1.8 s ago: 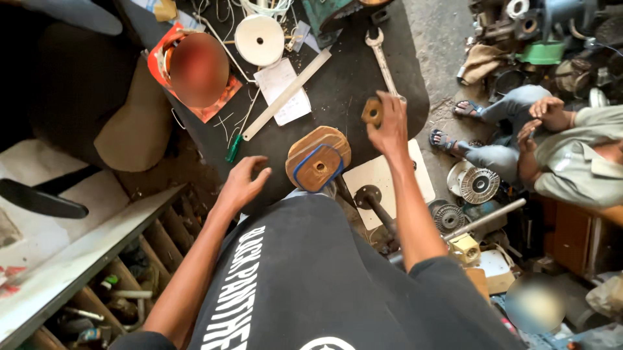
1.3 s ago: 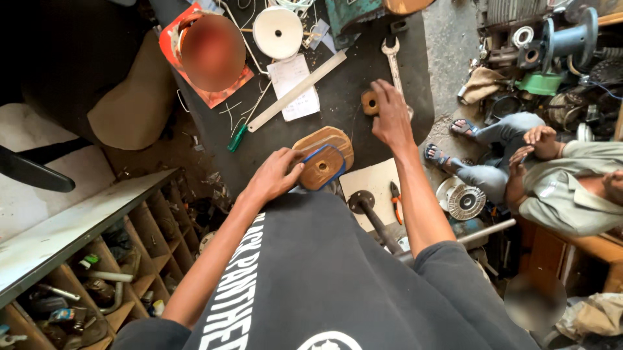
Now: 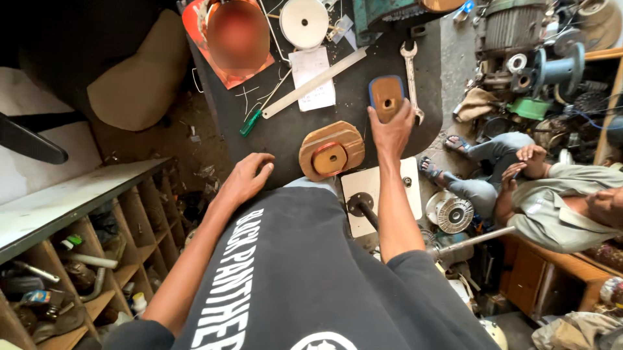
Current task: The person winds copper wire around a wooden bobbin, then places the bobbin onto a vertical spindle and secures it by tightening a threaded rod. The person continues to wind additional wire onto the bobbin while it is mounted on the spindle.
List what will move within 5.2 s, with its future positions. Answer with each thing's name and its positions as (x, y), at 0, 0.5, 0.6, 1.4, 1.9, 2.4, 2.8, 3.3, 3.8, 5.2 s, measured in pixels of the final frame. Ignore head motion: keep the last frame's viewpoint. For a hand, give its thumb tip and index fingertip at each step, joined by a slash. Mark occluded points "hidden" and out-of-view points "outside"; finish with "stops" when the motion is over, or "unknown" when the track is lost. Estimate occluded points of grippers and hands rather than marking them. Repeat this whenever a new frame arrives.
small tan wooden former block: (330, 158) (330, 158) (330, 158) (326, 146) (330, 148) (319, 157) (323, 151) (323, 147) (322, 148) hidden
copper wire coils: (326, 148) (326, 148) (326, 148) (326, 136) (329, 138) (321, 146) (322, 139) (322, 137) (319, 153) (310, 176)
left hand: (270, 167)/(270, 159) (273, 161)/(274, 154) (283, 160)/(283, 149) (322, 155)/(321, 134) (321, 147)/(323, 135) (309, 150)/(317, 140) (318, 144)/(320, 133) (318, 138)/(319, 121) (314, 148)/(316, 136) (322, 158)/(321, 154)
right hand: (370, 110)/(408, 99) (365, 106)/(402, 94) (365, 105)/(400, 91) (331, 150)/(333, 131) (337, 149)/(342, 128) (335, 156)/(340, 137) (335, 147)/(328, 135) (336, 140)/(335, 135) (335, 145)/(331, 137) (251, 67)/(249, 54)

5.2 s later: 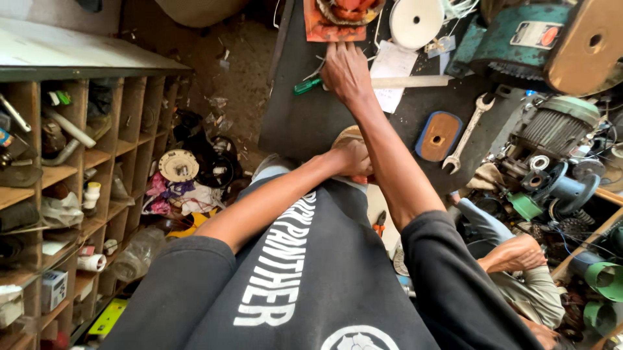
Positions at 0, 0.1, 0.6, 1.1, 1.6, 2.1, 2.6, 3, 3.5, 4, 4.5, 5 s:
small tan wooden former block: hidden hidden (389, 155) (395, 150) (397, 152) (391, 160) (390, 161) (401, 149) (395, 151) (394, 151) (383, 154) (384, 155)
copper wire coils: (358, 178) (358, 178) (368, 178) (374, 171) (373, 173) (374, 178) (375, 178) (375, 177) (369, 178) (372, 179) (367, 174) (369, 174)
left hand: (376, 163)/(373, 160) (378, 158)/(379, 156) (386, 156)/(386, 155) (385, 149)/(382, 146) (387, 150)/(385, 149) (384, 155)/(385, 151) (387, 164)/(388, 154) (387, 155)/(384, 150) (384, 153)/(383, 150) (382, 152)/(380, 150) (376, 154)/(375, 145) (380, 153)/(376, 147)
right hand: (333, 61)/(335, 48) (342, 66)/(341, 52) (408, 155)/(409, 149) (387, 162)/(392, 166) (390, 162)/(396, 168) (399, 152)/(410, 150) (395, 151)/(407, 150) (393, 165)/(394, 158) (387, 169)/(392, 165) (389, 158)/(390, 156) (387, 149)/(388, 153) (389, 148)/(390, 147)

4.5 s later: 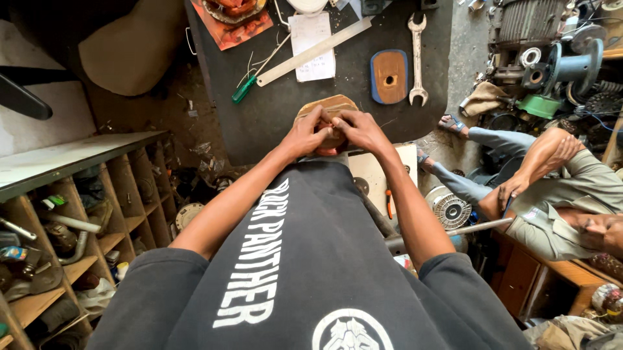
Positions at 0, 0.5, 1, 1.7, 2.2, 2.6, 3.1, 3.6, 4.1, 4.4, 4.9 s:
small tan wooden former block: (331, 126) (332, 127) (331, 126) (332, 127) (330, 117) (345, 96) (391, 71) (388, 75) (398, 70) stops
copper wire coils: (328, 152) (329, 151) (329, 153) (332, 158) (340, 146) (340, 148) (341, 146) (339, 149) (346, 157) stops
left hand: (329, 129)/(326, 121) (331, 127)/(325, 122) (329, 128)/(326, 123) (327, 129)/(329, 125) (334, 151)/(331, 144) (332, 155)/(334, 149) (328, 156)/(330, 150) (326, 159)/(328, 153) (333, 173)/(340, 169) stops
right hand: (336, 120)/(340, 124) (337, 118)/(340, 117) (338, 129)/(336, 120) (337, 131)/(337, 126) (339, 134)/(331, 102) (350, 114)/(360, 85) (376, 83)/(406, 72) (373, 86)/(402, 75) (337, 148)/(326, 106) (336, 148)/(323, 101) (328, 146)/(327, 96)

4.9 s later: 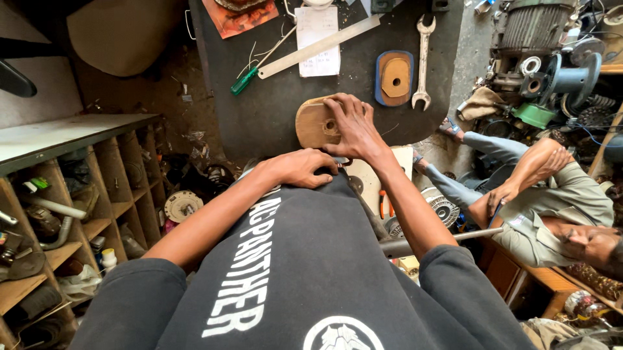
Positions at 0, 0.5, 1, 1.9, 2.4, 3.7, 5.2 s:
large oval wooden plate with pale streaks: (328, 124) (334, 115) (334, 120) (404, 67) (461, 72) (410, 77) (410, 77)
copper wire coils: (342, 162) (341, 158) (340, 164) (331, 141) (333, 143) (336, 137) (330, 136)
left hand: (328, 180)/(334, 173) (325, 179)/(336, 170) (324, 183)/(334, 173) (323, 180)/(333, 172) (323, 184)/(333, 176) (333, 150)/(343, 139) (323, 123)/(329, 99)
right hand: (327, 149)/(327, 98) (335, 147)/(323, 95) (322, 150)/(316, 102) (380, 84)/(411, 42) (427, 83)/(470, 55) (357, 109)/(366, 85) (330, 125)/(339, 104)

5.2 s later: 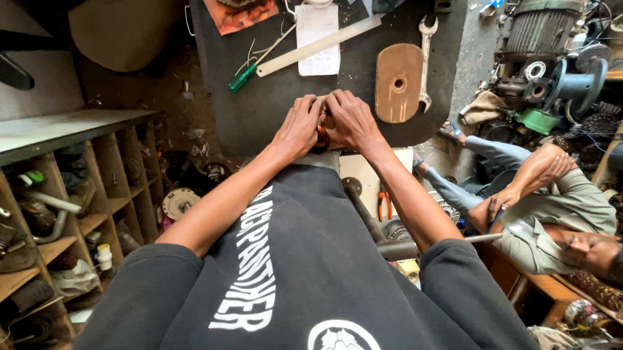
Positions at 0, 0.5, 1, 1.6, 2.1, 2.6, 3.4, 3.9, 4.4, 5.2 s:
left hand: (315, 123)/(321, 98) (314, 125)/(319, 108) (310, 122)/(318, 111) (310, 128)/(321, 114) (313, 128)/(322, 113) (312, 131)/(322, 115) (313, 134)/(324, 118) (307, 130)/(320, 115) (307, 133)/(322, 117) (299, 132)/(313, 114)
right hand: (322, 125)/(330, 103) (333, 125)/(340, 110) (331, 126)/(345, 122) (333, 130)/(345, 124) (338, 129)/(345, 122) (338, 130)/(346, 125) (339, 133)/(339, 120) (337, 129)/(342, 119) (340, 131)/(342, 120) (332, 128)/(338, 119)

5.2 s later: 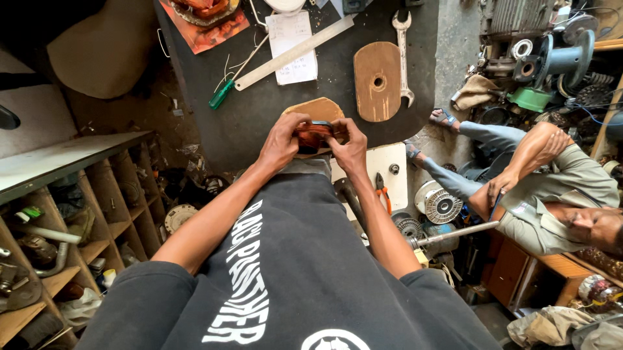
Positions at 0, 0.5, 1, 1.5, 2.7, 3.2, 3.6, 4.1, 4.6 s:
large plain oval wooden plate: (314, 114) (314, 114) (314, 114) (314, 114) (314, 114) (314, 114) (314, 114) (319, 105) outside
dark-edged wooden former: (319, 126) (315, 121) (317, 124) (315, 126) (378, 80) (378, 77) (393, 52) (393, 52) hidden
copper wire coils: (312, 136) (309, 133) (312, 135) (313, 141) (308, 137) (308, 140) (282, 146) (243, 126) (249, 109)
left hand: (292, 137)/(307, 119) (290, 133)/(301, 116) (292, 133)/(306, 117) (301, 134)/(307, 121) (291, 130)/(305, 120) (291, 133)/(304, 122) (261, 146)/(277, 130) (227, 135)/(228, 122) (230, 118)/(230, 98)
right hand: (326, 133)/(332, 124) (325, 128)/(330, 122) (329, 136)/(333, 126) (326, 135)/(324, 127) (367, 95)/(401, 78) (364, 95)/(396, 80) (347, 98)/(370, 70) (347, 133)/(312, 88) (363, 52)/outside

